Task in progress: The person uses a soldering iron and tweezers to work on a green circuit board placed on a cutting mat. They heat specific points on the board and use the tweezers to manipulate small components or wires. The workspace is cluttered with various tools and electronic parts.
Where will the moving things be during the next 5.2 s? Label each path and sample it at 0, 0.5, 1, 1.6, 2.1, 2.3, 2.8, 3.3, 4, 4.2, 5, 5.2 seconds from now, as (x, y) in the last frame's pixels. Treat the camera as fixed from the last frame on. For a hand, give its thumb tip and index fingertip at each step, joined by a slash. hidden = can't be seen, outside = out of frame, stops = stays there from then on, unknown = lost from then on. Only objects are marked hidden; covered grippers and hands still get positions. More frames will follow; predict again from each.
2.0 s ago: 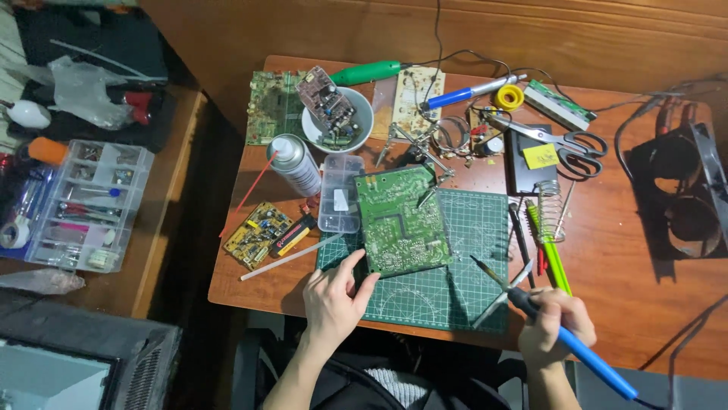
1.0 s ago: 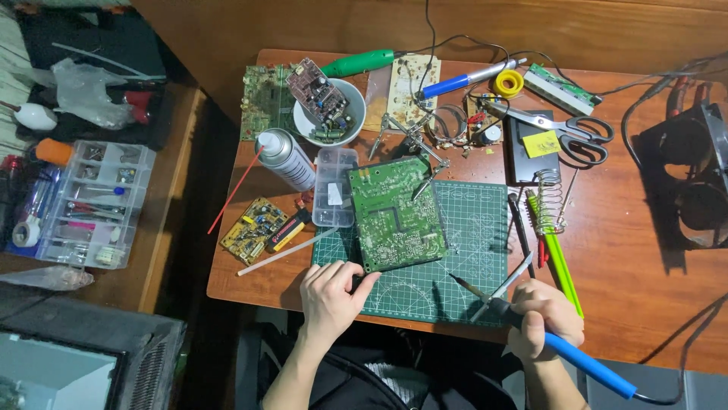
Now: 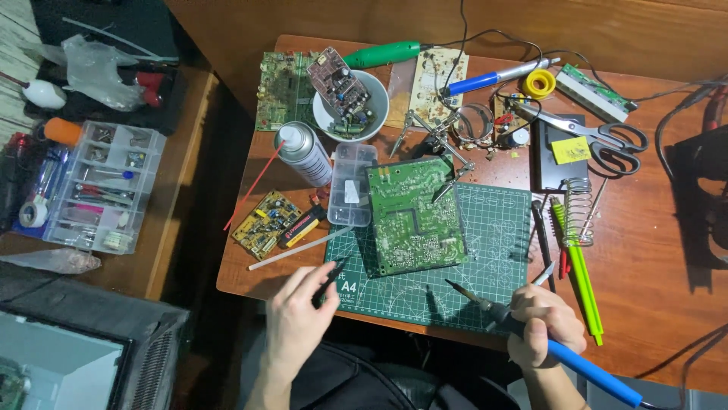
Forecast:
blue soldering iron with black collar: (526, 333) (500, 317) (492, 311) (494, 315) (512, 312) (513, 312) (514, 311) (513, 310) (515, 310) (516, 302) (477, 279) (473, 279)
black tweezers: (326, 284) (361, 292) (377, 293) (388, 293) (389, 290) (389, 291) (388, 292) (388, 293) (381, 295) (379, 296) (390, 293) (392, 291)
left hand: (333, 286)/(333, 264) (362, 299)/(366, 283) (395, 296)/(394, 290) (399, 292)/(397, 285) (402, 286)/(399, 289) (403, 286)/(400, 291) (402, 287)/(401, 289) (401, 288)/(401, 290) (392, 298)/(392, 287) (390, 295)/(392, 291) (411, 295)/(412, 289) (409, 295)/(415, 289)
right hand: (532, 316)/(521, 325) (500, 304)/(486, 308) (475, 288)/(473, 300) (489, 306)/(481, 307) (528, 314)/(510, 304) (530, 315)/(512, 305) (528, 310)/(511, 301) (526, 310)/(509, 301) (521, 309)/(507, 298) (519, 316)/(516, 287) (446, 294)/(455, 281) (445, 289)/(450, 280)

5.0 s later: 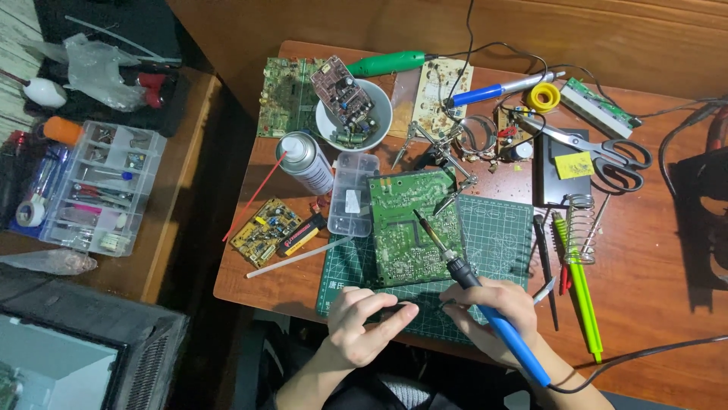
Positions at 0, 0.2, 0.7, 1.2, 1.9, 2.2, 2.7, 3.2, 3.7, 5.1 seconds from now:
blue soldering iron with black collar: (478, 296) (474, 296) (472, 293) (497, 293) (534, 308) (527, 310) (517, 298) (507, 313) stops
black tweezers: (390, 307) (392, 306) (368, 314) (369, 304) (387, 308) (389, 307) (365, 299) (371, 289) stops
left hand: (411, 310)/(412, 304) (409, 310)/(415, 305) (378, 307)/(391, 306) (377, 302)/(387, 297) (405, 307)/(396, 311) (407, 307)/(400, 309) (384, 294)/(382, 290) (382, 283)/(386, 278) stops
right hand: (446, 310)/(456, 298) (446, 305)/(451, 296) (459, 291)/(454, 292) (461, 291)/(476, 289) (560, 353)/(544, 298) (553, 353)/(533, 299) (544, 342)/(521, 273) (498, 302)/(501, 293) (494, 301)/(493, 294) (493, 303)/(495, 295)

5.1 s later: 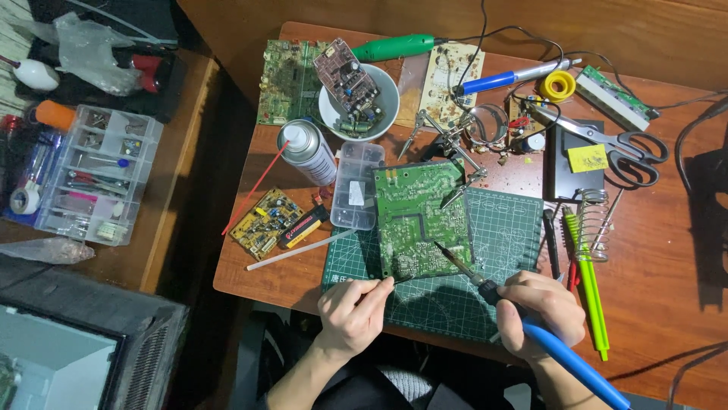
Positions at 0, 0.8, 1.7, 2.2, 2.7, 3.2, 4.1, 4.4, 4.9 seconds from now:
blue soldering iron with black collar: (513, 312) (514, 312) (514, 312) (513, 305) (502, 314) (497, 316) (501, 310) stops
right hand: (503, 301)/(504, 293) (504, 300)/(504, 295) (505, 300)/(503, 295) (495, 295)/(497, 285) (479, 295)/(488, 307) (472, 294)/(488, 310) (474, 286)/(493, 308) (476, 284)/(492, 306) (479, 283)/(490, 302)

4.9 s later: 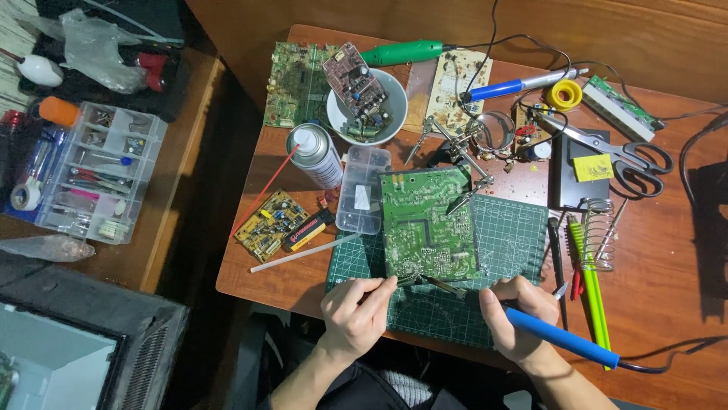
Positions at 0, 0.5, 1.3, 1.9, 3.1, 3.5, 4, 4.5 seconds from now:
blue soldering iron with black collar: (510, 315) (507, 314) (509, 313) (507, 315) (505, 315) (507, 316) (509, 316) (520, 304)
right hand: (485, 290)/(496, 309) (482, 290)/(493, 307) (485, 289)/(494, 308) (482, 289)/(490, 306) (481, 291)/(490, 308) (483, 291)/(491, 307) (484, 289)/(493, 308) (487, 297)/(495, 289)

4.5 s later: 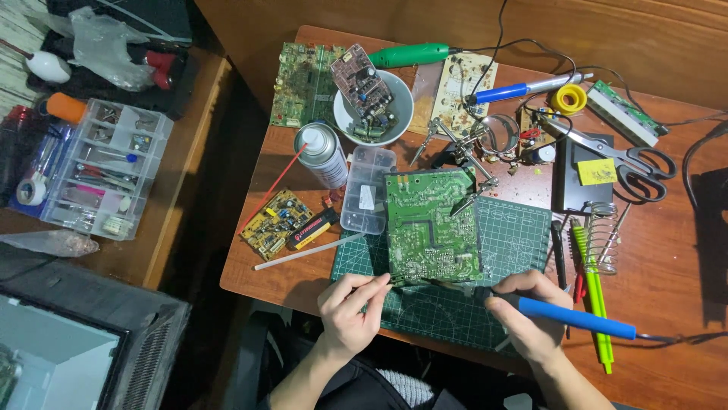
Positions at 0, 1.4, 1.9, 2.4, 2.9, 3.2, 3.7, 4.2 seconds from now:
blue soldering iron with black collar: (523, 305) (513, 312) (512, 310) (514, 311) (511, 314) (510, 317) (510, 322) (507, 324)
right hand: (491, 298)/(499, 291) (485, 293)/(494, 304) (483, 291)/(493, 299) (486, 290)/(496, 303) (483, 293)/(491, 302) (483, 296)/(493, 306) (483, 299)/(497, 312) (477, 300)/(490, 311)

